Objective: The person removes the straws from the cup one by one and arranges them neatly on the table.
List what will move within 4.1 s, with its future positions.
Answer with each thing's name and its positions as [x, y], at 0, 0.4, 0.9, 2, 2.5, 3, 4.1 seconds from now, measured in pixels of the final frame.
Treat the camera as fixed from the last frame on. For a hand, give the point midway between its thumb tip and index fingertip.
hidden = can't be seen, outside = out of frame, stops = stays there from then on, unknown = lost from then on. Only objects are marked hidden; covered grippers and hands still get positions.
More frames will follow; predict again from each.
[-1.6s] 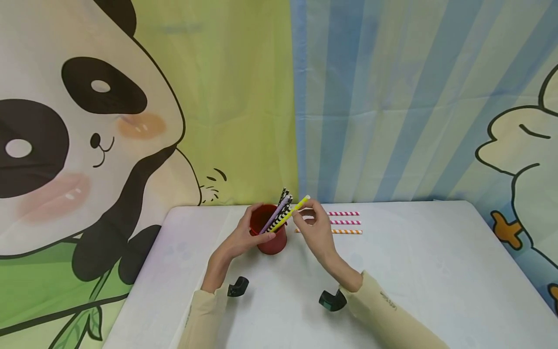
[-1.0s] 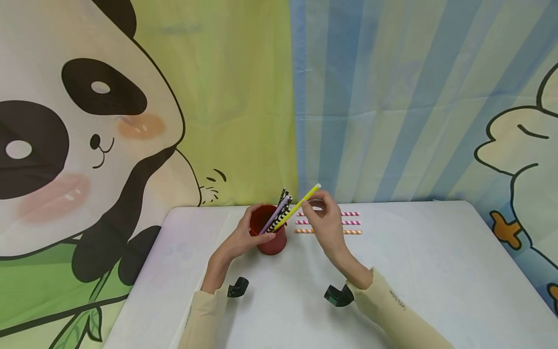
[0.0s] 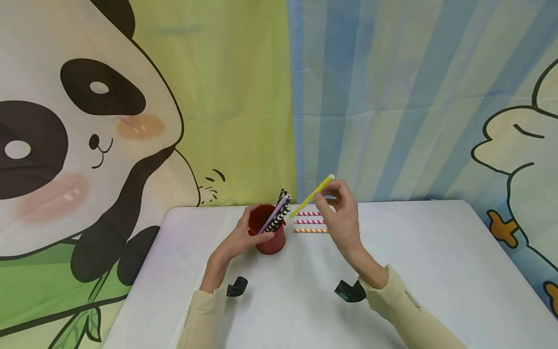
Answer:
yellow straw: [311, 197] [317, 201] [319, 217] [327, 240] stops
right hand: [316, 193] [319, 197] [313, 213] [309, 235] stops

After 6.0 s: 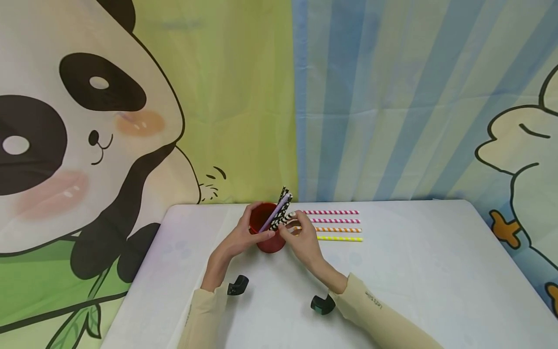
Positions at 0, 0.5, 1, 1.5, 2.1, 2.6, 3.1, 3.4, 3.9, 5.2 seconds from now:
black and white striped straw: [280, 222] [281, 220] [287, 217] [297, 211] [310, 205] [324, 211] [322, 229] [324, 236] [327, 247] [329, 249]
right hand: [281, 226] [283, 223] [290, 217] [301, 212] [314, 204] [320, 204] [309, 230] [309, 237] [309, 248] [313, 248]

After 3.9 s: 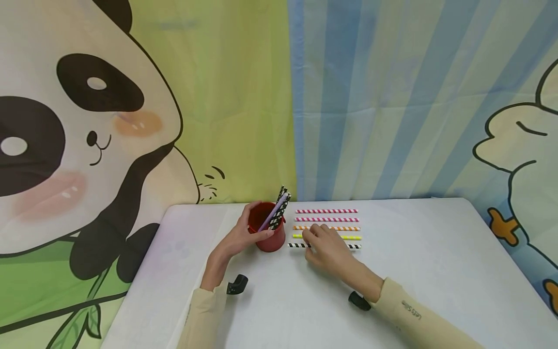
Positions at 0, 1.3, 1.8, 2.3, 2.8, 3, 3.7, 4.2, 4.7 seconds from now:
right hand: [308, 247] [312, 247] [313, 245] [311, 243] [300, 235] [295, 228] [283, 210] [278, 211] [275, 209]

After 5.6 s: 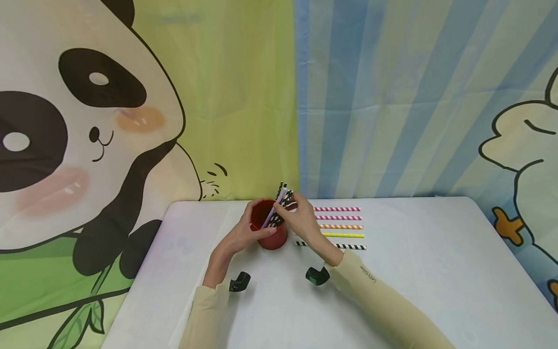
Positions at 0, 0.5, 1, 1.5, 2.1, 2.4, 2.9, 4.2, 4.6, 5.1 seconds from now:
lavender straw: [274, 208] [272, 207] [272, 206] [271, 205] [271, 205] [271, 205] [274, 200] [281, 180] [286, 174] [298, 170]
right hand: [276, 205] [275, 203] [275, 199] [274, 197] [274, 200] [274, 199] [273, 196] [282, 175] [287, 168] [301, 166]

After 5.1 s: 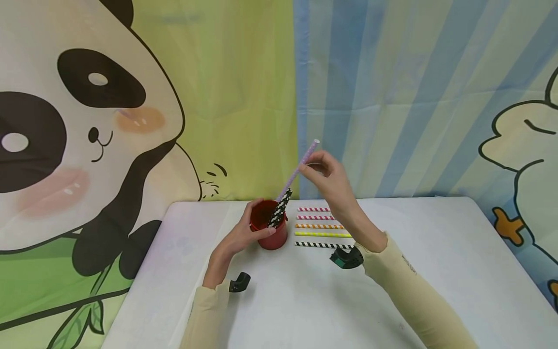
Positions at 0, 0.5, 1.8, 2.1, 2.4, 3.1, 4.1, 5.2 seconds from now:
lavender straw: [297, 171] [316, 187] [331, 250] [333, 256] stops
right hand: [300, 166] [315, 183] [317, 251] [318, 254] [316, 255] [315, 254] [312, 251] [284, 213]

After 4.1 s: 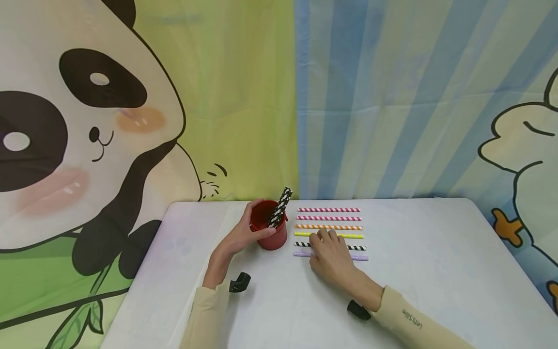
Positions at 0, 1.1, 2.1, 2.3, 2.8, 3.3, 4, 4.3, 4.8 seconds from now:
black straw with white pattern: hidden [282, 209] [281, 208] [282, 208] [288, 202] [294, 193] [310, 183] [319, 182] [331, 185]
right hand: [312, 251] [284, 213] [281, 210] [281, 207] [288, 199] [296, 189] [315, 178] [325, 177] [333, 180]

